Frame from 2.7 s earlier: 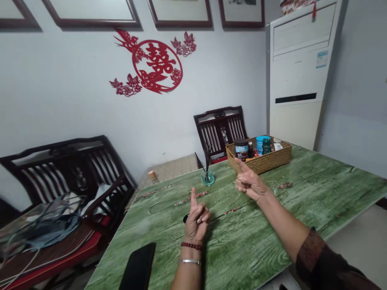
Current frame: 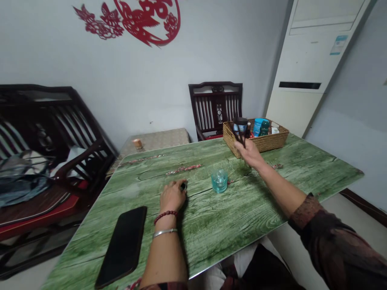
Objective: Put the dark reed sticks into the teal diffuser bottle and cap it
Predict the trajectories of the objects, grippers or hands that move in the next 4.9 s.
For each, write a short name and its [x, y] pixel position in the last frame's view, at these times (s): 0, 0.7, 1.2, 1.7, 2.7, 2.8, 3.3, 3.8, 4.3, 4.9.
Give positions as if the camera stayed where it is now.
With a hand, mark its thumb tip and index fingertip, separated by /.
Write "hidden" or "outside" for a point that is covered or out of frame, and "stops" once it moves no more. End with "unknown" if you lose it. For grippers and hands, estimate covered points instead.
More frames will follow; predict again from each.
silver and black ring cap: [183, 186] [213, 165] [218, 171] [217, 171] [219, 170] [219, 170] [220, 170] [214, 171] stops
bunch of dark reed sticks: [240, 135] [252, 166] [254, 167] stops
left hand: [187, 190]/[186, 181] [216, 169]/[207, 165] [222, 175]/[214, 169] [219, 175]/[213, 171] [222, 178]/[212, 162] [220, 177]/[212, 163] [221, 177]/[216, 163] [216, 175]/[210, 165] [180, 179]/[174, 191] [203, 196]/[188, 210]
right hand: [231, 143]/[232, 147] [248, 168]/[251, 164] [222, 190]/[218, 172] [214, 191]/[214, 173] [214, 191]/[214, 172] [214, 191]/[214, 173] [214, 191]/[214, 173] [209, 189]/[210, 173] [224, 165]/[229, 168] [234, 186]/[247, 192]

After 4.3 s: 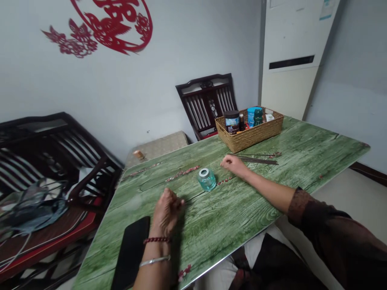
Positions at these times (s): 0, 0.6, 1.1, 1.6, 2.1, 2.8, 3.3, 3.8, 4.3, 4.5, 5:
silver and black ring cap: [204, 172] [204, 172] [204, 172] [203, 172] [203, 172] [203, 172] [203, 172] [203, 172] [184, 176] [176, 183] hidden
left hand: [172, 187]/[171, 199] [200, 199]/[187, 214] [189, 187]/[186, 193] [207, 179]/[201, 164] [206, 177]/[197, 164] [184, 173]/[186, 163] [188, 173]/[190, 162] [205, 178]/[196, 164] [190, 177]/[180, 172] [182, 184]/[179, 178] [190, 176]/[182, 169]
right hand: [217, 165]/[223, 166] [229, 184]/[245, 188] [223, 185]/[232, 185] [205, 192]/[204, 171] stops

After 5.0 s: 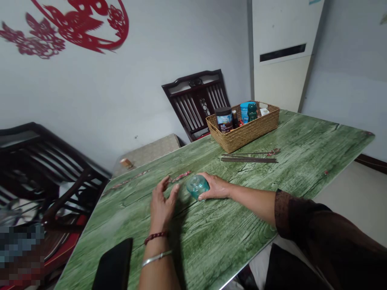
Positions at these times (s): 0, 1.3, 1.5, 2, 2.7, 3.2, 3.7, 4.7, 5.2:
dark reed stick: hidden [242, 159] [223, 153] [189, 160] stops
dark reed stick: hidden hidden hidden hidden hidden hidden [249, 158] [193, 154] [191, 157]
left hand: [178, 185]/[170, 178] [205, 191]/[195, 175] stops
right hand: [198, 202]/[195, 176] [238, 159]/[238, 160] [221, 150]/[220, 148] [185, 155]/[191, 152] [246, 157]/[244, 156] [242, 162]/[242, 160] [244, 162]/[244, 162] [183, 156]/[188, 155] [235, 150]/[233, 150]

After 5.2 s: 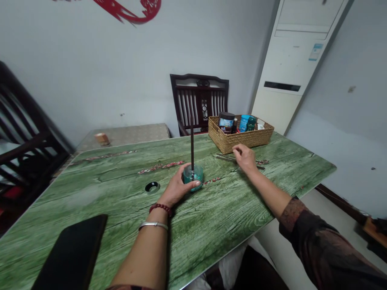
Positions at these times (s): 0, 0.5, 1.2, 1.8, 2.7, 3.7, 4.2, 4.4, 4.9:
dark reed stick: hidden hidden [239, 162] [216, 128] [203, 149] [203, 149] [203, 149] [203, 149] hidden
dark reed stick: hidden hidden hidden hidden hidden [240, 162] [232, 146] [231, 146] [199, 144]
right hand: [235, 151]/[232, 151] [238, 164]/[236, 163] [236, 161]/[235, 162] [212, 129]/[216, 129] [240, 149]/[236, 148] [237, 164]/[236, 162] [235, 151]/[232, 149] [229, 143]/[229, 139] [198, 134]/[204, 134]

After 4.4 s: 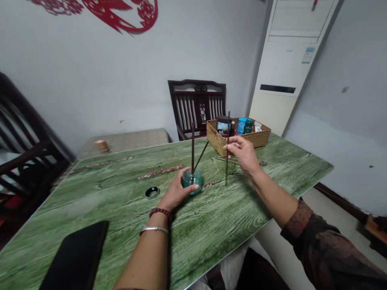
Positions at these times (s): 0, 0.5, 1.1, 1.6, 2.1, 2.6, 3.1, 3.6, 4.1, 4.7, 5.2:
dark reed stick: [227, 149] [197, 149] hidden hidden hidden hidden hidden hidden hidden hidden hidden
dark reed stick: hidden hidden hidden hidden [235, 167] [237, 152] [202, 143] hidden hidden hidden hidden
dark reed stick: hidden hidden hidden hidden hidden hidden [243, 161] [243, 161] [243, 161] [243, 157] [229, 131]
right hand: [225, 146]/[226, 142] [196, 139]/[201, 138] [208, 159]/[204, 153] [238, 164]/[237, 163] [236, 167]/[237, 168] [236, 152]/[235, 147] [196, 148]/[201, 147] [203, 161]/[200, 159] [238, 162]/[239, 157] [238, 159]/[236, 160] [215, 141]/[217, 139]

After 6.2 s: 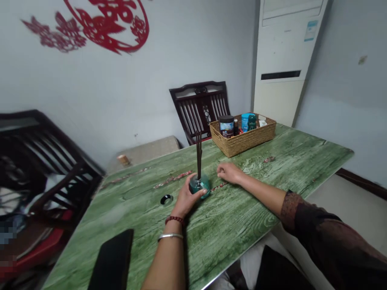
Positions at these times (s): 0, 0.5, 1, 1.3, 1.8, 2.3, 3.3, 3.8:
teal glass diffuser bottle: [200, 186] [193, 170] [192, 163] [192, 159] [192, 159] [192, 159] [202, 182] [207, 194]
bunch of dark reed sticks: [199, 156] [190, 145] [189, 141] [189, 138] [189, 138] [189, 138] [199, 154] [205, 162]
left hand: [207, 190]/[198, 175] [199, 172]/[190, 161] unknown
right hand: [219, 175]/[217, 174] [218, 180]/[218, 181] [220, 181]/[220, 181] [222, 175]/[220, 173] [218, 151]/[214, 131] [222, 171]/[217, 158] [213, 166]/[211, 164] [196, 176]/[197, 166]

